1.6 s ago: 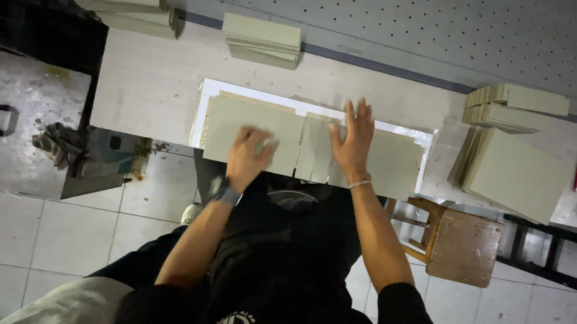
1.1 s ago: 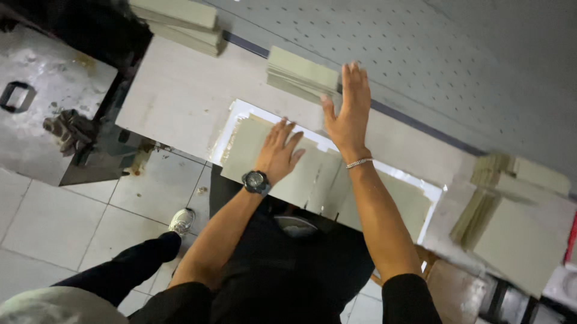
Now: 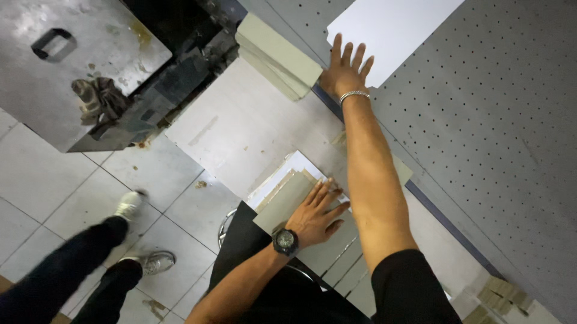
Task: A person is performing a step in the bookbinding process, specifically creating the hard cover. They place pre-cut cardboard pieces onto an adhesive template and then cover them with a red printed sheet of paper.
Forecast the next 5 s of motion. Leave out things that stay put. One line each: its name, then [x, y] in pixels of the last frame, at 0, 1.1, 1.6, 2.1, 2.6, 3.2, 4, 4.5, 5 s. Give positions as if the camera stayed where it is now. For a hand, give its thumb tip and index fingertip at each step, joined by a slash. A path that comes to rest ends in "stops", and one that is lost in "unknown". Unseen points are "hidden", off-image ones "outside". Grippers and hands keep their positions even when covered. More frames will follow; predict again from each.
red printed cover sheet with white back: [397, 22] hidden outside [386, 302] [356, 277] [351, 269] [352, 263] stops
left hand: [341, 220]/[348, 204] [349, 219]/[351, 191] [403, 230]/[399, 207] [303, 211]/[302, 195] [284, 191]/[295, 175] [283, 187]/[294, 173] [286, 188]/[293, 174] [305, 208]/[301, 180] [306, 212]/[306, 183]

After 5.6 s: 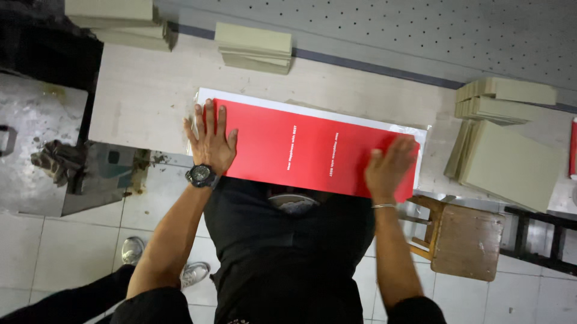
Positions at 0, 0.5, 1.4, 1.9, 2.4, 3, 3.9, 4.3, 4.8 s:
red printed cover sheet with white back: [313, 151] [313, 151] [314, 150] [337, 109] outside stops
large grey cardboard panel: hidden hidden hidden [256, 112] [452, 14] stops
large grey cardboard panel: hidden hidden hidden [412, 138] outside stops
narrow grey cardboard strip: hidden hidden hidden [327, 119] outside stops
narrow grey cardboard strip: hidden hidden hidden [347, 123] outside stops
narrow grey cardboard strip: hidden hidden hidden hidden hidden hidden [276, 66] [299, 161] [301, 161]
narrow grey cardboard strip: hidden hidden hidden hidden hidden hidden [282, 66] [324, 170] [318, 166]
left hand: [237, 128]/[223, 106] [237, 128]/[224, 105] [232, 168]/[242, 150] [204, 97]/[198, 87] outside [289, 121]/[289, 113] [273, 102]/[272, 94] [299, 150]/[293, 159] [304, 158]/[288, 146]
right hand: [372, 148]/[398, 133] [288, 142]/[308, 118] [389, 189]/[393, 174] [465, 151]/[478, 142] outside [271, 44]/[276, 17] [294, 98]/[296, 101] [325, 180]/[321, 182] [319, 174]/[318, 186]

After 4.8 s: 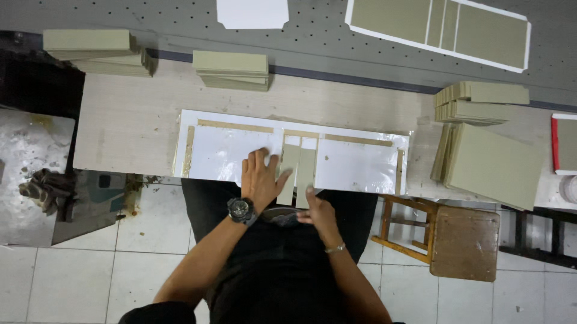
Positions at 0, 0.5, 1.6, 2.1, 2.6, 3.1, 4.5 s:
narrow grey cardboard strip: [288, 175] [291, 172] [294, 160] stops
narrow grey cardboard strip: [306, 178] [307, 175] [312, 161] stops
large grey cardboard panel: [496, 167] [496, 167] [496, 167] [511, 180] [568, 276] [458, 220] [359, 169]
large grey cardboard panel: hidden hidden hidden hidden [485, 165] [421, 134] [239, 157]
left hand: [291, 171]/[275, 160] [295, 179]/[292, 147] [423, 185]/[433, 148] [480, 213]/[508, 167] [462, 191]/[482, 171] [401, 158]/[426, 154] [216, 182]/[238, 176]
right hand: [307, 186]/[308, 197] [302, 175]/[308, 156] [464, 192]/[496, 172] [502, 214]/[507, 200] [546, 292]/[560, 301] [437, 250]/[447, 255] [286, 170]/[296, 154]

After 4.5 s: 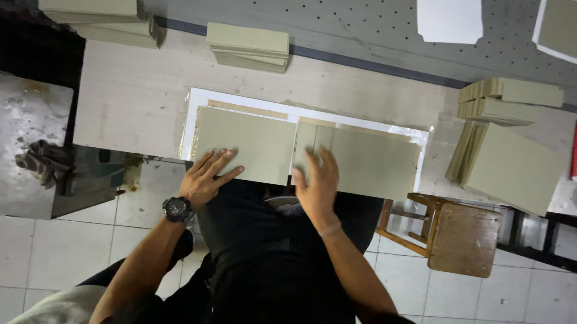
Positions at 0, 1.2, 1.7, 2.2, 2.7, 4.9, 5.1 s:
red printed cover sheet with white back: hidden hidden hidden outside outside [358, 165] [315, 169]
left hand: [221, 173]/[244, 168] [282, 143]/[283, 125] [289, 140]/[285, 125] [284, 135]/[280, 119] [279, 131]/[273, 115] [237, 135]/[223, 123] [206, 135]/[208, 117]
right hand: [294, 165]/[307, 148] [343, 153]/[356, 134] [343, 152]/[357, 134] [293, 78]/[316, 43] outside [555, 180]/[558, 206] [464, 182]/[465, 170]

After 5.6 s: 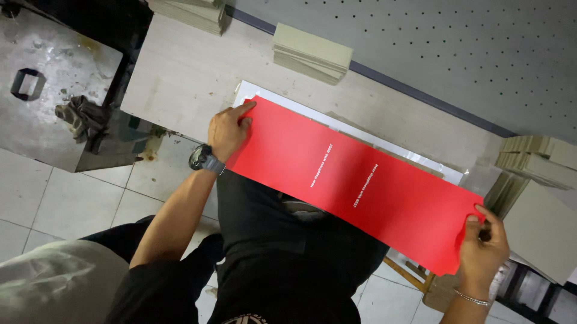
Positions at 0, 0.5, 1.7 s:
left hand: [246, 121]/[252, 102] [246, 121]/[251, 104] [281, 133]/[259, 103]
right hand: [475, 218]/[478, 207] [452, 204]/[458, 194] [426, 175]/[476, 178]

